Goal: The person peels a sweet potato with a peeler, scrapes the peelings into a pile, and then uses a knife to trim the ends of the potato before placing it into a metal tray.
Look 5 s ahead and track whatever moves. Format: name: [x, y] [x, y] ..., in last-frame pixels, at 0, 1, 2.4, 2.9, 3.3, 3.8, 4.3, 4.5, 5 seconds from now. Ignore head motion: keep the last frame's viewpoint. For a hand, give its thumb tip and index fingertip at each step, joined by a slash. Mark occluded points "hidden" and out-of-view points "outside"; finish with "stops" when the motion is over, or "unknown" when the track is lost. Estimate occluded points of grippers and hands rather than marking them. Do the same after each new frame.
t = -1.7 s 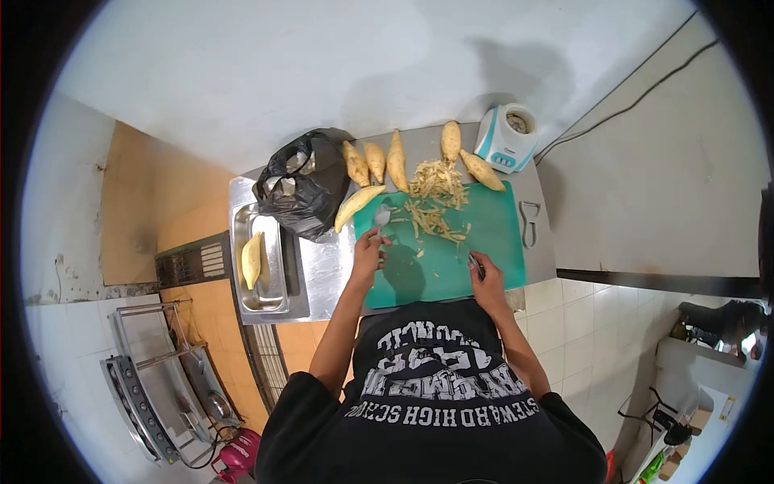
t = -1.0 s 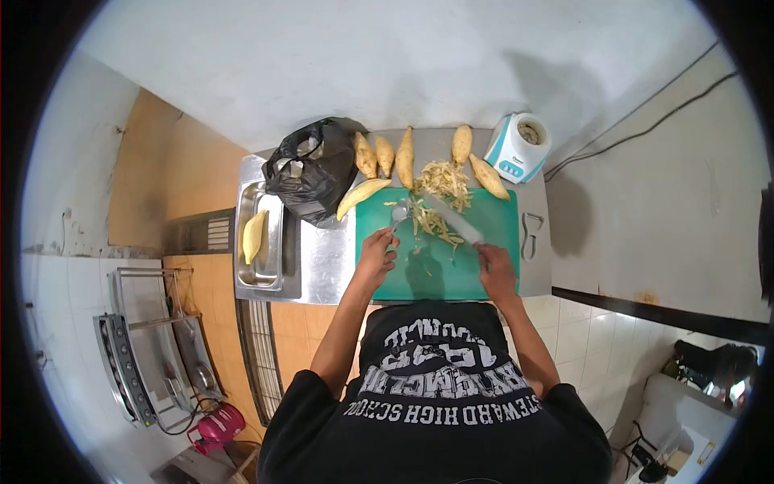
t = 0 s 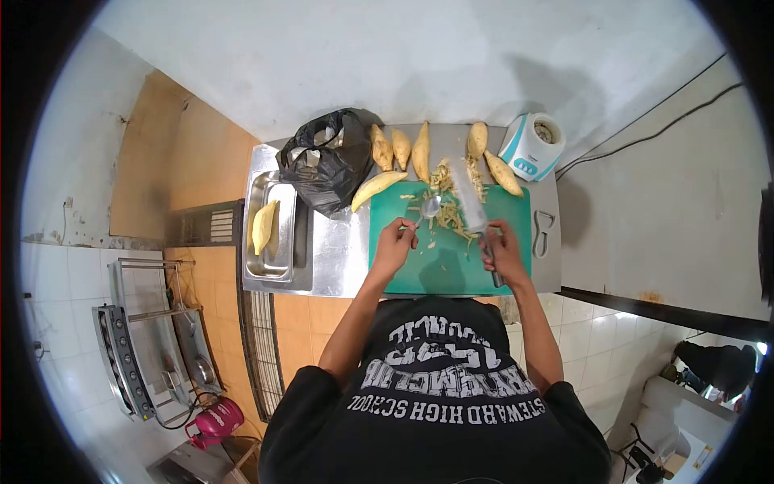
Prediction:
metal spoon: [421, 219] [342, 237] [343, 230] [346, 235] [349, 239] stops
large kitchen knife: [476, 220] [491, 228] [408, 280] [437, 255] [442, 249] [449, 259] [453, 278] [464, 227] [441, 275]
left hand: [414, 226]/[416, 227] [339, 238]/[339, 238] [285, 243]/[315, 213] [291, 218]/[330, 195] [344, 237]/[347, 250] [409, 275]/[406, 244] [391, 272]/[376, 248] [388, 274]/[371, 253] [417, 295]/[398, 266]
right hand: [488, 227]/[487, 224] [502, 257]/[504, 250] [432, 295]/[426, 287] [452, 274]/[449, 264] [454, 270]/[451, 262] [476, 271]/[470, 265] [479, 289]/[471, 282] [486, 245]/[481, 236] [466, 284]/[455, 277]

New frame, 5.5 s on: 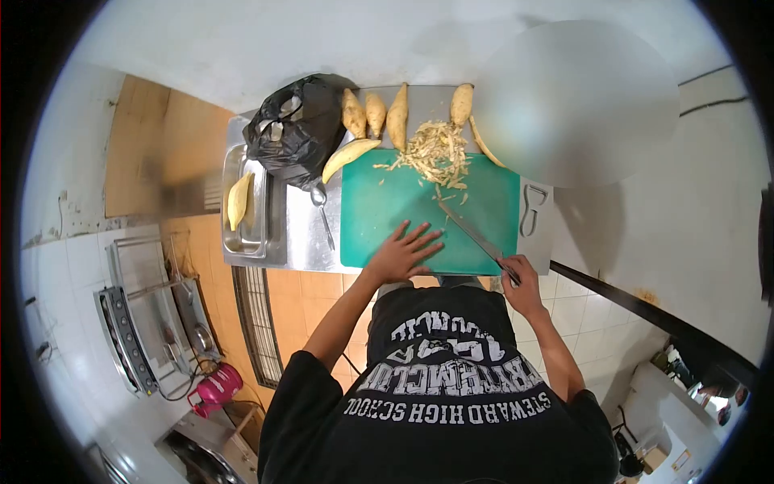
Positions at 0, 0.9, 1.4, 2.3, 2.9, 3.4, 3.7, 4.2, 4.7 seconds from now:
large kitchen knife: [481, 242] [467, 199] [503, 253] [394, 244] [443, 233] [487, 208] [501, 202] [483, 195] [432, 212]
left hand: [430, 267]/[442, 240] [423, 275]/[437, 249] [437, 261]/[464, 249] [338, 243]/[316, 219] [353, 225]/[333, 198] [422, 219]/[411, 185] [431, 184]/[438, 154] [437, 203]/[447, 181] [376, 204]/[366, 178]
right hand: [507, 269]/[500, 257] [497, 221]/[488, 209] [518, 286]/[518, 275] [426, 256]/[416, 248] [473, 247]/[463, 237] [493, 219]/[487, 204] [506, 211]/[501, 197] [509, 218]/[500, 206] [461, 233]/[451, 221]

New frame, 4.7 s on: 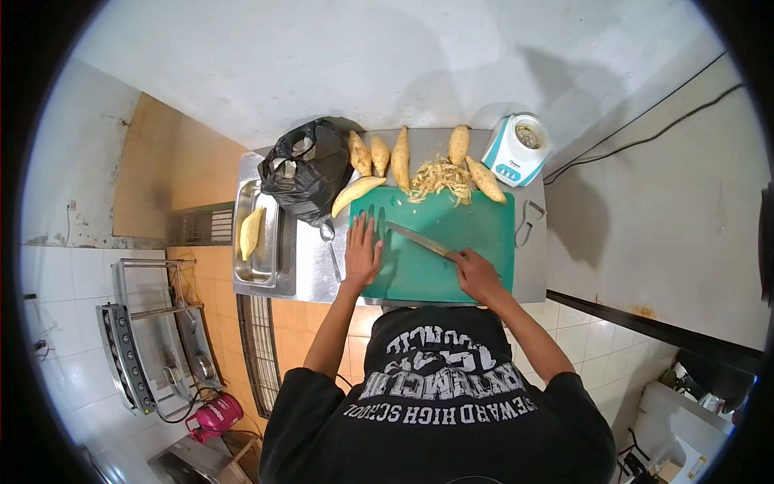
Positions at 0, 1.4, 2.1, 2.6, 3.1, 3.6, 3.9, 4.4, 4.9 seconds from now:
large kitchen knife: [433, 246] [455, 225] [426, 268] [459, 221] [494, 230] [468, 241] [455, 251] [535, 280] [541, 273]
left hand: [381, 239]/[371, 215] [348, 255]/[336, 235] [348, 256]/[337, 238] [340, 259]/[330, 242] [349, 254]/[340, 237] [356, 252]/[347, 234] [366, 241]/[360, 222] [520, 255]/[529, 233] [532, 271]/[523, 238]
right hand: [460, 265]/[450, 254] [473, 248]/[467, 236] [441, 281]/[435, 269] [477, 244]/[471, 231] [517, 249]/[508, 239] [490, 261]/[482, 248] [477, 273]/[471, 260] [526, 311]/[529, 301] [537, 304]/[540, 292]

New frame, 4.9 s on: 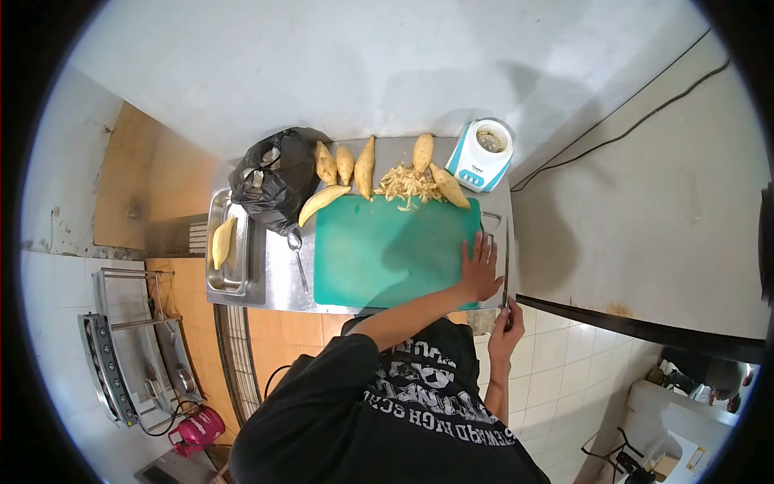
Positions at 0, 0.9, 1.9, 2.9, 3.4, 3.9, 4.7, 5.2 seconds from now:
large kitchen knife: [507, 276] [465, 254] [412, 241] [398, 249] [426, 250] [445, 247] [441, 253] [410, 253]
peeled sweet potato: [322, 200] [312, 204] [304, 235] [221, 240] [234, 245] stops
long tapered sweet potato: [364, 168] [364, 168] [364, 168] [364, 168] [367, 161] [378, 155] [323, 262] [361, 264]
left hand: [499, 275]/[489, 242] [349, 192]/[353, 173] [274, 209]/[301, 225] [233, 228]/[231, 225] [374, 170]/[361, 148] [378, 165]/[369, 142] [332, 252]/[330, 249] [376, 263]/[375, 254]
right hand: [504, 308]/[507, 295] [474, 279]/[473, 267] [420, 269]/[420, 256] [402, 277]/[403, 265] [434, 282]/[439, 264] [453, 282]/[461, 260] [443, 286]/[451, 273] [428, 280]/[432, 269]

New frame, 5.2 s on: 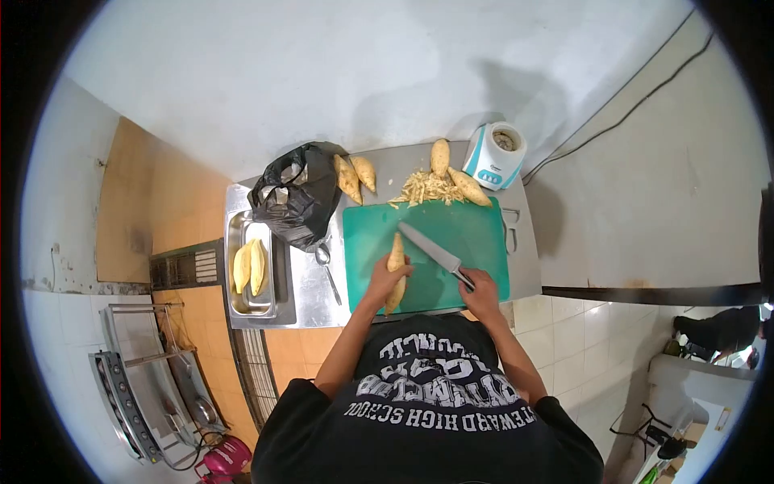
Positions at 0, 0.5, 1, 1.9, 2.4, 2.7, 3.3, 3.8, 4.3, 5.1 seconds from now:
large kitchen knife: [440, 255] [434, 249] [434, 249] [499, 254] [512, 240] stops
metal Y-shaped peeler: [510, 229] [512, 225] [438, 235] [403, 261] [403, 261] [386, 257] [500, 237] [513, 212] [510, 212] [477, 232]
long tapered sweet potato: [395, 271] [380, 285] [347, 297] [395, 260] [401, 252] [392, 257] [416, 251] [414, 267] [394, 272] [379, 262]
left hand: [413, 267]/[409, 259] [392, 281]/[393, 271] [355, 285]/[351, 277] [397, 263]/[396, 239] [399, 256]/[387, 236] [385, 275]/[373, 258] [415, 267]/[404, 241] [418, 256]/[414, 244] [394, 263]/[398, 255] [377, 251]/[385, 243]
right hand: [462, 278]/[464, 267] [506, 232]/[520, 222] [435, 254]/[443, 234] [500, 276]/[506, 269] [510, 251]/[522, 238] [407, 269]/[406, 250] [496, 253]/[508, 242] [506, 222]/[521, 215] [506, 233]/[524, 224] [474, 245]/[484, 220]

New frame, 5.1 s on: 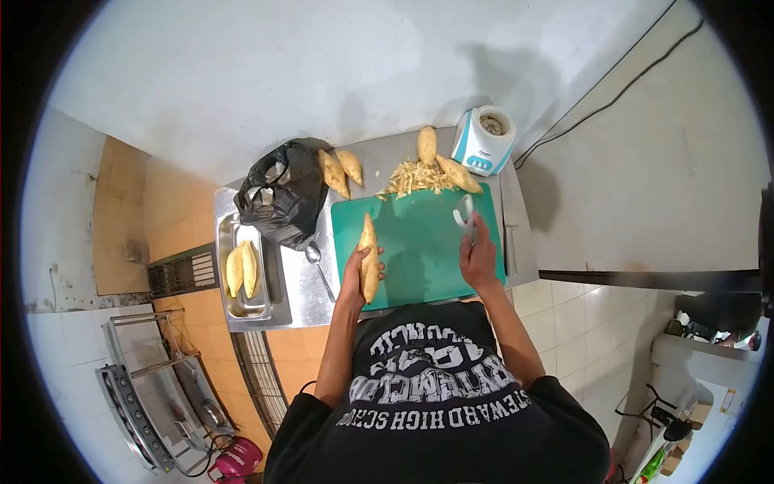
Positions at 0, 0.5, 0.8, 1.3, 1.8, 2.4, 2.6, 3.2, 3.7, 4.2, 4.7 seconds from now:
metal Y-shaped peeler: [467, 223] [445, 245] [431, 249] [435, 246] [430, 244] [410, 220] [404, 216] [397, 211] [390, 231] [396, 269] [375, 213]
long tapered sweet potato: [369, 258] [363, 259] [370, 253] [374, 256] [377, 256] [386, 237] [381, 237] [385, 238] [379, 229] [358, 222] [371, 222]
left hand: [366, 246]/[374, 237] [358, 248]/[367, 240] [376, 245]/[378, 234] [381, 249]/[381, 238] [372, 243]/[384, 237] [378, 230]/[384, 216] [375, 230]/[377, 213] [379, 230]/[379, 211] [371, 229]/[372, 208] [344, 223]/[350, 203] [359, 219]/[361, 199]
right hand: [465, 235]/[474, 209] [453, 244]/[453, 228] [446, 233]/[430, 223] [440, 241]/[440, 216] [425, 248]/[424, 216] [407, 219]/[408, 193] [402, 215]/[403, 189] [398, 209]/[398, 186] [392, 230]/[391, 204] [399, 273]/[394, 251] [382, 215]/[378, 189]

